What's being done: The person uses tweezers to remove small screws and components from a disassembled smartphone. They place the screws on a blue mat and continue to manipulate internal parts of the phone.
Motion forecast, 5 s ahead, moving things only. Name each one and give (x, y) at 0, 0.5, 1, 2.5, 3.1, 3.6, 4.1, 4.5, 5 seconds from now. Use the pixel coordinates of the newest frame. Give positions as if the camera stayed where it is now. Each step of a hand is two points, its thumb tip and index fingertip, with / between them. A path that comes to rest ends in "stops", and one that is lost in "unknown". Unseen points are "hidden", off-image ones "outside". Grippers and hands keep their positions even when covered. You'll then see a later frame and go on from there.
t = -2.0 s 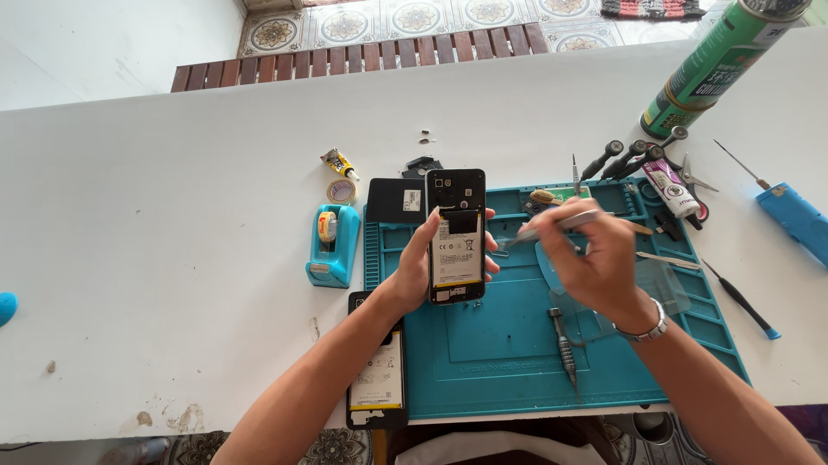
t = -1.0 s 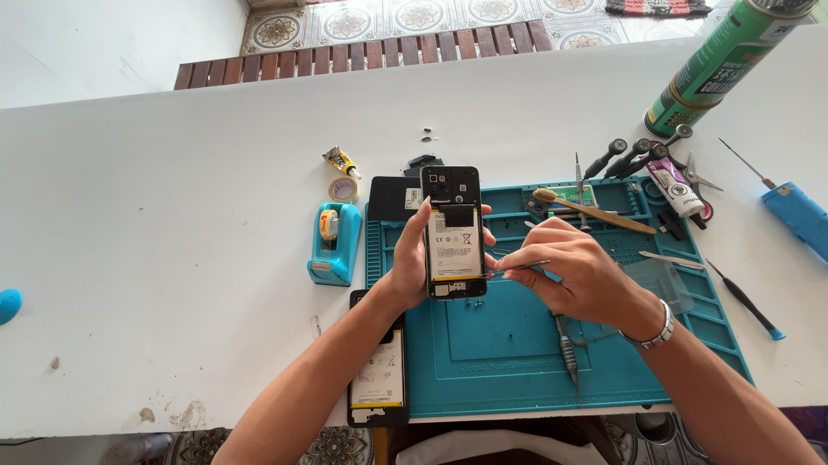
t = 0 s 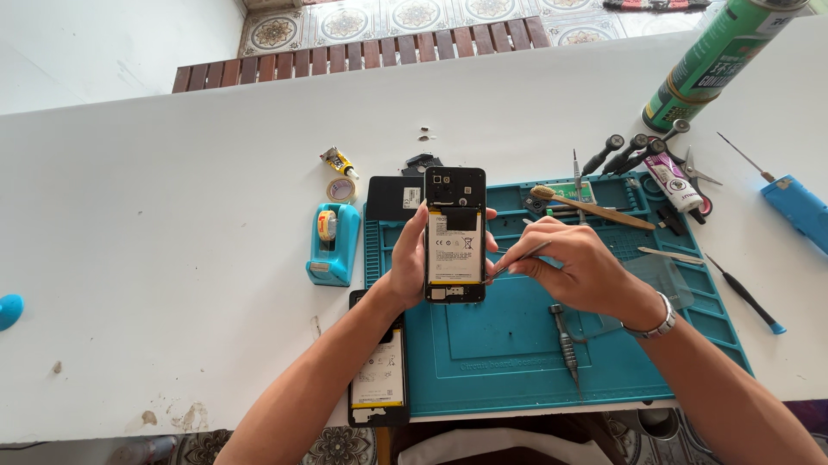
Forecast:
opened black smartphone with exposed battery: (455, 235) (463, 246) (471, 262) (469, 259) (427, 217) (429, 217) stops
curved metal tweezers: (523, 257) (553, 205) (568, 191) (560, 201) (524, 235) (509, 267) (511, 270) (505, 262) (501, 261)
left hand: (419, 206)/(491, 212) (430, 212)/(501, 226) (430, 213)/(501, 249) (430, 211)/(501, 243) (389, 193)/(453, 195) (393, 192)/(454, 191) (399, 194)/(455, 181) stops
right hand: (512, 272)/(503, 268) (556, 200)/(541, 205) (571, 178)/(555, 189) (548, 197)/(546, 194) (512, 248)/(508, 239) (501, 281)/(499, 274) (504, 285)/(500, 277) (494, 263)/(493, 255) (490, 261)/(487, 250)

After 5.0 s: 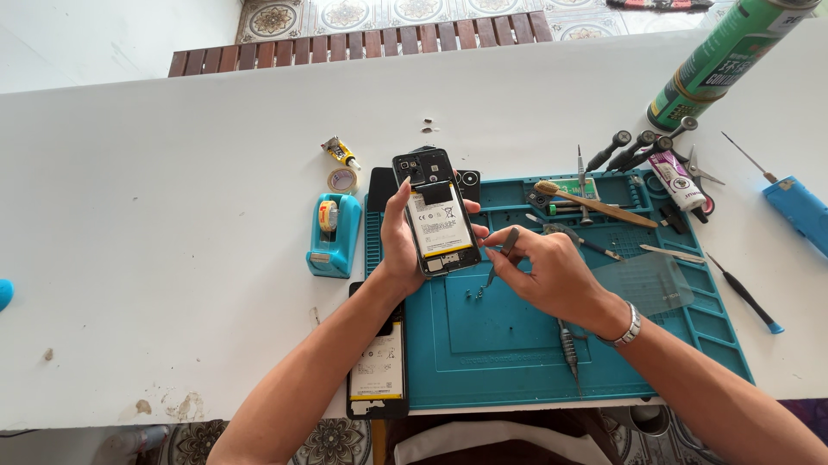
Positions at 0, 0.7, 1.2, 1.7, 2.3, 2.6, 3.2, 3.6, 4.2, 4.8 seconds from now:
opened black smartphone with exposed battery: (436, 213) (450, 222) (467, 259) (467, 258) (467, 253) (466, 256) (470, 260) stops
curved metal tweezers: (502, 256) (559, 209) (556, 219) (548, 220) (547, 220) (542, 225) (556, 198) (563, 189) stops
left hand: (402, 187)/(457, 174) (415, 189)/(480, 190) (434, 202)/(514, 240) (432, 200)/(509, 239) (430, 194)/(514, 231) (432, 198)/(514, 235) (438, 205)/(517, 242) (442, 210)/(517, 249) stops
right hand: (491, 255)/(488, 245) (549, 202)/(551, 192) (535, 228)/(534, 222) (528, 233)/(521, 225) (533, 222)/(531, 215) (526, 229)/(523, 221) (554, 196)/(547, 192) (566, 178)/(549, 185) (563, 181)/(548, 186) (561, 184)/(552, 184)

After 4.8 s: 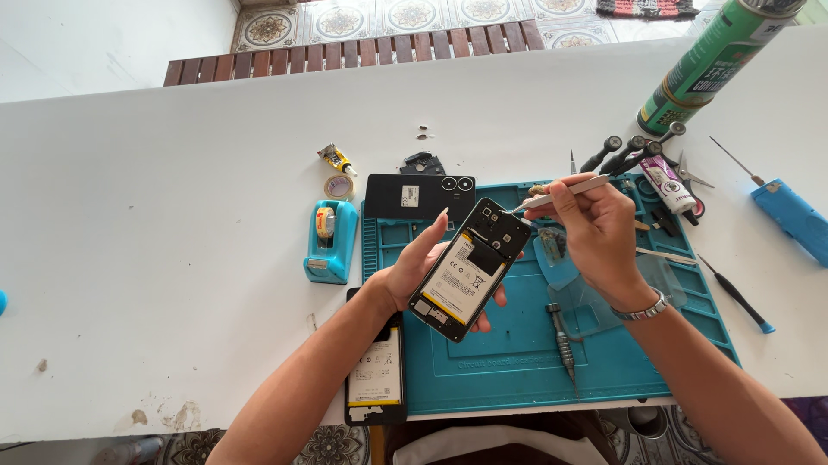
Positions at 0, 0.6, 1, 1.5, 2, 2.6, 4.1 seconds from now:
opened black smartphone with exposed battery: (470, 269) (468, 265) (468, 264) (468, 265) (468, 264) (468, 264) (462, 254)
curved metal tweezers: (559, 195) (561, 198) (552, 209) (552, 209) (552, 209) (549, 212) (554, 204)
left hand: (439, 215)/(514, 251) (435, 208)/(514, 245) (435, 206)/(513, 242) (436, 209)/(513, 245) (436, 209)/(512, 244) (436, 210)/(514, 245) (438, 204)/(497, 229)
right hand: (555, 188)/(546, 189) (556, 196)/(552, 189) (540, 206)/(539, 198) (540, 206)/(540, 198) (542, 207)/(541, 196) (536, 209)/(537, 201) (545, 198)/(543, 199)

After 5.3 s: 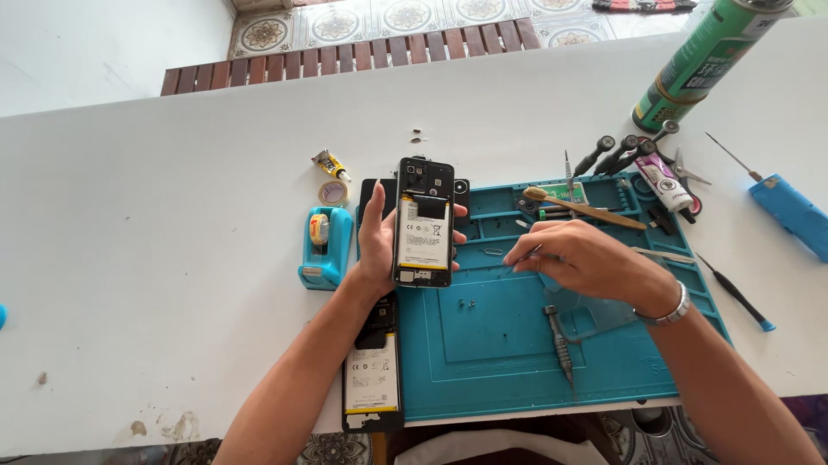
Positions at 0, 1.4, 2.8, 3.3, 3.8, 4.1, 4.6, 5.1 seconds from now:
opened black smartphone with exposed battery: (424, 223) (453, 263) (460, 278) (458, 269) (412, 217) stops
curved metal tweezers: (530, 253) (563, 196) (551, 196) (544, 199) (497, 254) (490, 272) (487, 277) (488, 281)
left hand: (376, 190)/(448, 193) (400, 208)/(485, 232) (409, 208)/(497, 242) (405, 204)/(495, 232) (372, 191)/(426, 181) stops
right hand: (524, 266)/(513, 266) (576, 181)/(556, 191) (554, 185)/(536, 196) (542, 197)/(533, 197) (491, 267)/(482, 258) (485, 285)/(474, 280) (487, 291)/(473, 284) (492, 288)/(473, 287)

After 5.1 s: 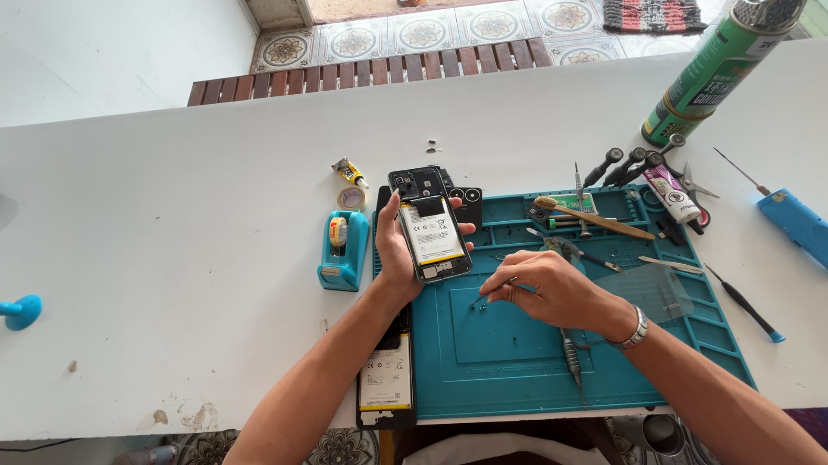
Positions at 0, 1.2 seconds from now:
opened black smartphone with exposed battery: (431, 225) (445, 234)
curved metal tweezers: (498, 287) (522, 269)
left hand: (392, 198)/(443, 188) (409, 199)/(464, 197)
right hand: (502, 294)/(484, 293) (517, 277)/(500, 275)

